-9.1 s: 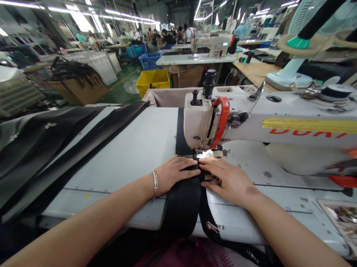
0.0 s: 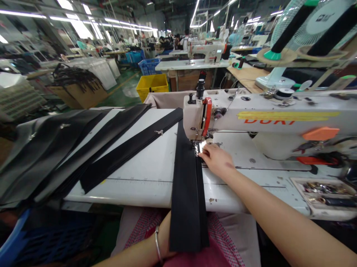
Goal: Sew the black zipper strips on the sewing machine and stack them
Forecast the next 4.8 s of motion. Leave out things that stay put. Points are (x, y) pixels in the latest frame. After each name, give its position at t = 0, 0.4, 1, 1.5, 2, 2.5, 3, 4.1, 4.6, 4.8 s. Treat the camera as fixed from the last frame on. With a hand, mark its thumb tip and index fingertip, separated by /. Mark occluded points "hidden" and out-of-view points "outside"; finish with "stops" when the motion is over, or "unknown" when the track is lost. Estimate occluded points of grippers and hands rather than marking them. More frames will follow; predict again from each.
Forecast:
black zipper strip: (133, 146) (133, 146) (133, 146) (133, 146) (133, 146) (133, 146) (133, 146) (149, 173) (206, 189) (203, 196)
black zipper strip: (186, 185) (187, 183) (186, 176) (184, 151) (184, 145) (182, 139) (181, 133) (181, 128) stops
black zipper tape: (201, 189) (201, 186) (200, 174) (198, 157) (197, 153) (196, 148) hidden hidden hidden hidden
metal thread snips: hidden hidden (208, 216) (206, 212) (205, 193) (202, 170) hidden (161, 218) (215, 166) (212, 189)
right hand: (202, 153)/(205, 154) (203, 155)/(204, 151) (211, 209)/(197, 195) (207, 201)/(197, 195) (209, 186)/(198, 181) (204, 167)/(197, 163) (202, 155)/(198, 151) (165, 210)/(152, 198) (213, 165)/(215, 155) (205, 192)/(208, 168)

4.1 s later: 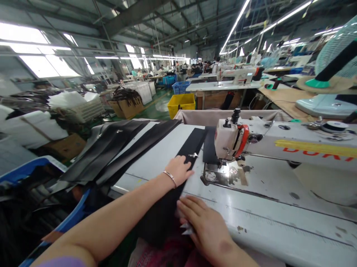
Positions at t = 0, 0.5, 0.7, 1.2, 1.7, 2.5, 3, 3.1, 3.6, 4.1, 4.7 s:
black zipper strip: (177, 182) (234, 214) (231, 220) (243, 223) (231, 217) (243, 221) (242, 217) stops
plain black fabric strip: hidden (141, 145) (140, 149) (167, 191) (178, 196) (212, 212) (211, 207) stops
metal thread snips: (187, 229) (244, 190) (241, 216) (243, 209) (224, 189) (233, 195) (231, 191) (231, 189) (230, 188) stops
left hand: (191, 172)/(188, 164) (158, 154)/(158, 151) (144, 150)/(142, 149) (154, 206)/(172, 187) (183, 162)/(191, 156) (211, 199)/(226, 185) (212, 186)/(226, 180) (212, 186)/(226, 179) (210, 183)/(226, 177) stops
right hand: (191, 222)/(180, 206) (243, 188)/(245, 178) (231, 217)/(236, 191) (240, 208)/(240, 190) (224, 187)/(224, 181) (234, 193)/(227, 180) (233, 189)/(227, 176) (232, 187)/(227, 175) (230, 184)/(227, 174) stops

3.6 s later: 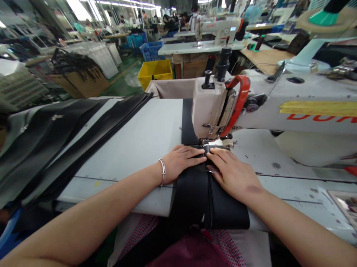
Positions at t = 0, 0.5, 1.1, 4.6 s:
plain black fabric strip: (191, 199) (192, 200) (192, 199) (190, 212)
left hand: (190, 170)/(208, 159) (191, 168)/(208, 159) (191, 168)/(207, 158) (183, 217)/(206, 190)

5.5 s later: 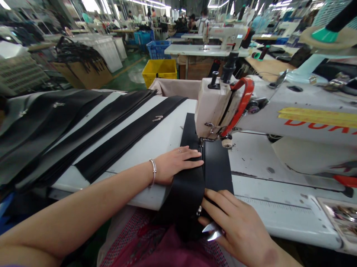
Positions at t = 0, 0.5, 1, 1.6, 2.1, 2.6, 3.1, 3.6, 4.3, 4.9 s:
black zipper strip: (216, 177) (218, 171) (220, 165) (221, 200) (219, 192) (220, 171) (219, 162) (217, 154) (215, 146) (217, 147)
plain black fabric strip: (187, 182) (188, 178) (188, 177) (189, 187) (189, 187) (190, 173) (191, 154) (191, 145) (190, 134) (190, 133)
metal thread snips: (213, 231) (214, 226) (218, 205) hidden hidden (215, 246) (214, 226) (212, 195) (214, 173) (213, 172)
left hand: (184, 181)/(204, 164) (185, 181)/(204, 162) (188, 178)/(203, 160) (185, 187)/(207, 175) (187, 188)/(206, 172) (183, 185)/(205, 167) (177, 185)/(204, 167) (194, 181)/(204, 168) (194, 159)/(203, 155) (202, 155)/(200, 156)
right hand: (208, 219)/(200, 205) (215, 210)/(202, 205) (210, 191)/(203, 187) (211, 162)/(211, 162) (211, 143)/(212, 140) (209, 236)/(203, 213) (220, 210)/(204, 201) (212, 189)/(204, 181) (210, 166)/(204, 162) (209, 167)/(204, 161)

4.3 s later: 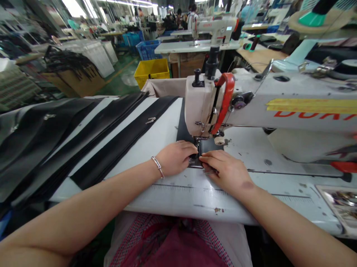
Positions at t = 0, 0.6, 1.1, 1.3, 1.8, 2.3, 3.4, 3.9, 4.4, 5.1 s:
black zipper strip: (209, 145) (210, 145) (210, 145) (206, 143) (186, 127) (189, 129) (185, 124) stops
black zipper strip: (126, 140) (126, 140) (126, 140) (126, 140) (126, 140) (126, 140) (203, 197) (223, 190) (221, 201) (220, 202)
plain black fabric strip: (184, 133) (184, 133) (183, 135) (182, 131) (181, 122) (181, 129) (180, 121) stops
plain black fabric strip: hidden hidden hidden hidden hidden hidden (84, 134) (90, 134) (137, 178) (176, 193)
metal thread snips: (211, 171) (210, 171) (210, 171) (209, 168) hidden hidden (213, 173) (212, 178) (212, 183) (210, 170)
left hand: (191, 159)/(199, 154) (197, 154)/(197, 155) (195, 163)/(198, 160) (196, 160)/(197, 157) (196, 154)/(196, 151) (193, 154)/(198, 149) (123, 138)/(124, 138) (100, 135)/(96, 136) (122, 207)/(144, 184) (180, 161)/(192, 154)
right hand: (207, 165)/(201, 160) (206, 165)/(201, 160) (208, 168)/(201, 159) (208, 164)/(200, 156) (206, 156)/(200, 146) (205, 156)/(199, 143) (213, 175)/(215, 158) (216, 210)/(211, 188) (211, 179)/(207, 162) (208, 167)/(202, 159)

